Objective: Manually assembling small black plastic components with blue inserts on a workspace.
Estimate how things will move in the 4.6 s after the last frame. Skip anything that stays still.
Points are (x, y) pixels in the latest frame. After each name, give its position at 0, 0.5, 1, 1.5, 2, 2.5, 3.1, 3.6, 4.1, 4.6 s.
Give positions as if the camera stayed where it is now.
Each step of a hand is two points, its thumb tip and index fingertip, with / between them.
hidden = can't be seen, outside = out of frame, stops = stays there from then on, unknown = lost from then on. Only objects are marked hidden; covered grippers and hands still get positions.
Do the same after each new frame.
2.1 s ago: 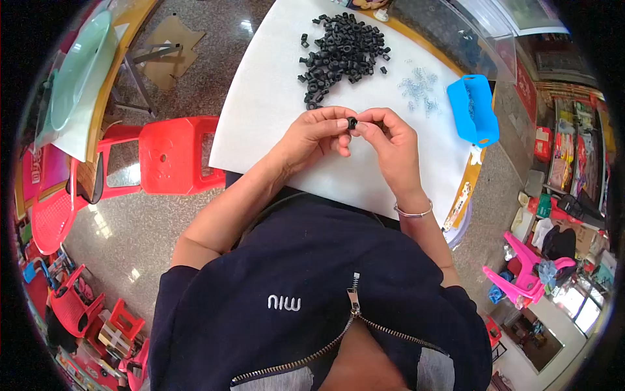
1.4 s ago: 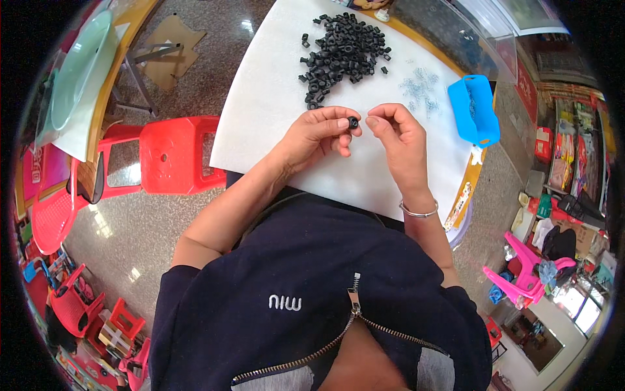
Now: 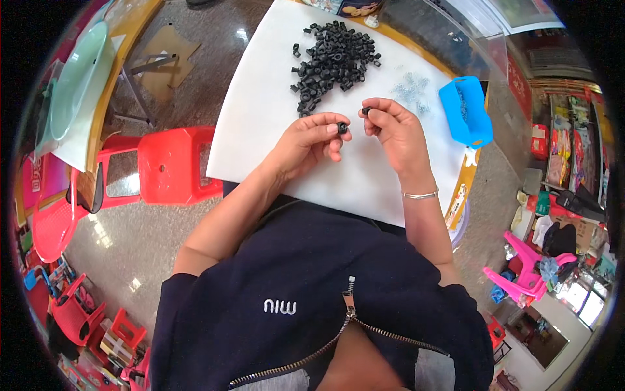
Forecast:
black plastic ring housing: (342, 128) (343, 128) (344, 132) (346, 134) hidden hidden (356, 131) hidden hidden hidden
small black plastic plug: (366, 110) (352, 130) hidden hidden hidden hidden hidden hidden hidden hidden
left hand: (335, 125)/(347, 122) (336, 125)/(348, 124) (338, 129)/(348, 127) (341, 133)/(350, 131) (347, 134)/(355, 136) (351, 137)/(358, 149) (343, 120)/(359, 133) (347, 122)/(361, 130) (349, 124)/(363, 130) (341, 116)/(352, 114)
right hand: (373, 112)/(364, 104) (359, 131)/(355, 125) (355, 136)/(354, 128) (355, 138)/(354, 132) (349, 147)/(352, 135) (349, 131)/(340, 127) (362, 137)/(360, 124) (452, 20)/(457, 13) (340, 59)/(340, 52) (361, 119)/(362, 108)

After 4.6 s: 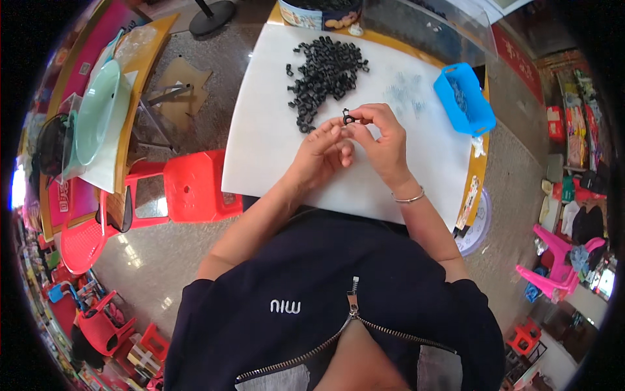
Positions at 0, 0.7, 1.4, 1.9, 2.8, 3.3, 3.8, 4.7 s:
black plastic ring housing: (349, 120) (349, 131) (349, 141) (347, 141) (355, 142) (356, 143) (351, 138) (353, 138)
small black plastic plug: (346, 111) (358, 124) (368, 135) stops
left hand: (337, 124)/(350, 122) (350, 139)/(359, 137) (344, 140)/(352, 136) (340, 138)/(353, 135) (351, 143)/(359, 137) (350, 142)/(361, 139) (346, 138)/(356, 133) (346, 138)/(357, 134)
right hand: (355, 125)/(354, 114) (359, 139)/(351, 134) (394, 137)/(394, 129) (416, 121)/(418, 119) (366, 147)/(367, 143) (385, 130)/(381, 130) (371, 140)/(372, 130) (369, 143)/(369, 135)

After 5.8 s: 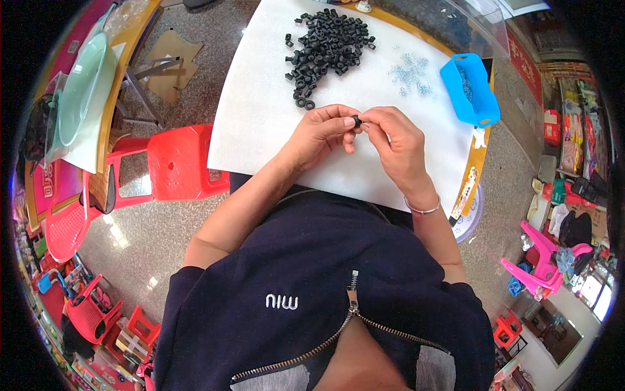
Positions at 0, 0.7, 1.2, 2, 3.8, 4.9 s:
black plastic ring housing: hidden hidden hidden hidden (354, 103) (353, 118)
left hand: (350, 119)/(359, 118) (354, 123)/(362, 122) (355, 126)/(366, 126) (347, 120)/(354, 129) (336, 97)/(358, 108) (346, 113)/(354, 115)
right hand: (369, 125)/(365, 115) (371, 128)/(366, 119) (368, 134)/(366, 123) (348, 113)/(339, 107) (357, 114)/(356, 90) (417, 96)/(419, 90)

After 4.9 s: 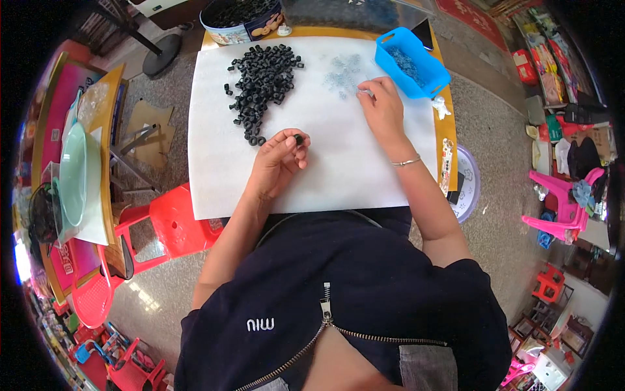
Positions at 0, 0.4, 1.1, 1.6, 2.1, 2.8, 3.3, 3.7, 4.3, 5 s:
black plastic ring housing: (298, 140) (298, 140) (299, 140) (307, 142) (297, 116) stops
tiny blue spring: (367, 93) (361, 105) (370, 117) (364, 120) (350, 121) (344, 128) (350, 131) (348, 129) hidden hidden
left hand: (292, 137)/(302, 136) (292, 136)/(303, 134) (293, 136)/(303, 137) (303, 139)/(309, 136) (303, 114)/(298, 104) (342, 130)/(342, 129) (345, 129)/(348, 132) (344, 129)/(347, 130) (341, 124)/(339, 119) (266, 104)/(265, 100)
right hand: (362, 93)/(362, 86) (366, 107)/(360, 99) (374, 121)/(376, 118) (366, 123)/(367, 118) (354, 125)/(354, 118) (348, 125)/(349, 129) (354, 132)/(353, 128) (353, 132)/(352, 132) (359, 130)/(358, 125) (375, 128)/(372, 122)

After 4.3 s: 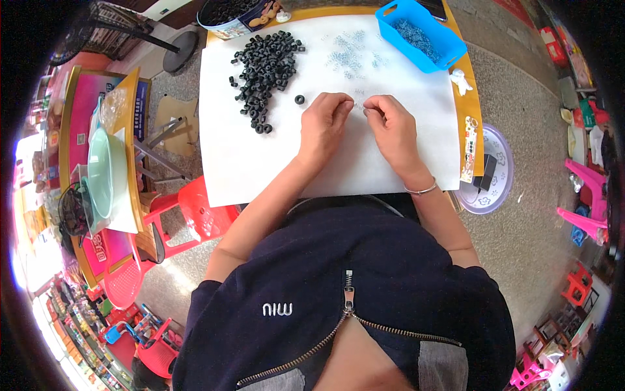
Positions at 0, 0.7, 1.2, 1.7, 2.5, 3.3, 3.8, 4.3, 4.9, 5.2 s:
black plastic ring housing: (299, 100) (299, 100) (297, 98) (311, 125) (301, 133) (287, 141) (292, 135) (295, 136) (290, 132) (286, 128)
small black plastic plug: hidden hidden hidden hidden hidden hidden hidden (299, 91) (304, 96) (301, 112)
left hand: (349, 105)/(348, 100) (267, 92)/(267, 88) (303, 99)/(298, 93) (302, 123)/(314, 113) (298, 132)/(308, 122) (285, 140)/(297, 130) (291, 134)/(302, 125) (292, 135)/(305, 126) (287, 132)/(299, 122) (283, 127)/(296, 117)
right hand: (369, 111)/(368, 105) (387, 107)/(383, 101) (383, 109)/(380, 103) (376, 106)/(375, 99) (310, 129)/(308, 126) (295, 107)/(295, 102) (301, 90)/(294, 85) (310, 89)/(304, 83) (306, 96)/(301, 89) (304, 113)/(300, 106)

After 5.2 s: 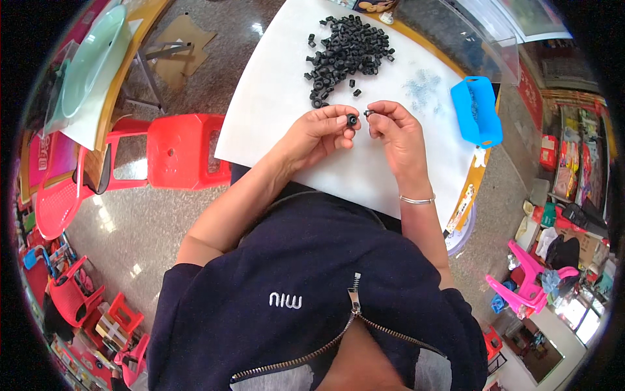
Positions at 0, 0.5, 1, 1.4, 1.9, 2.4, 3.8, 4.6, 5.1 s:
black plastic ring housing: (352, 120) (354, 122) (359, 123) (358, 125) (358, 127) (354, 132) hidden (366, 134) (367, 132)
small black plastic plug: (368, 113) (363, 120) (368, 123) hidden hidden hidden hidden (377, 132) (380, 134)
left hand: (344, 116)/(356, 114) (346, 119)/(358, 115) (349, 119)/(359, 118) (352, 121)/(360, 119) (353, 126)/(361, 121) (348, 130)/(356, 129) (368, 134)/(376, 139) (360, 129)/(370, 128) (362, 130)/(370, 129)
right hand: (373, 117)/(369, 107) (367, 126)/(363, 114) (372, 128)/(369, 117) (372, 128)/(368, 119) (370, 133)/(367, 123) (364, 137)/(361, 128) (373, 131)/(362, 121) (377, 139)/(377, 126) (384, 140)/(380, 126)

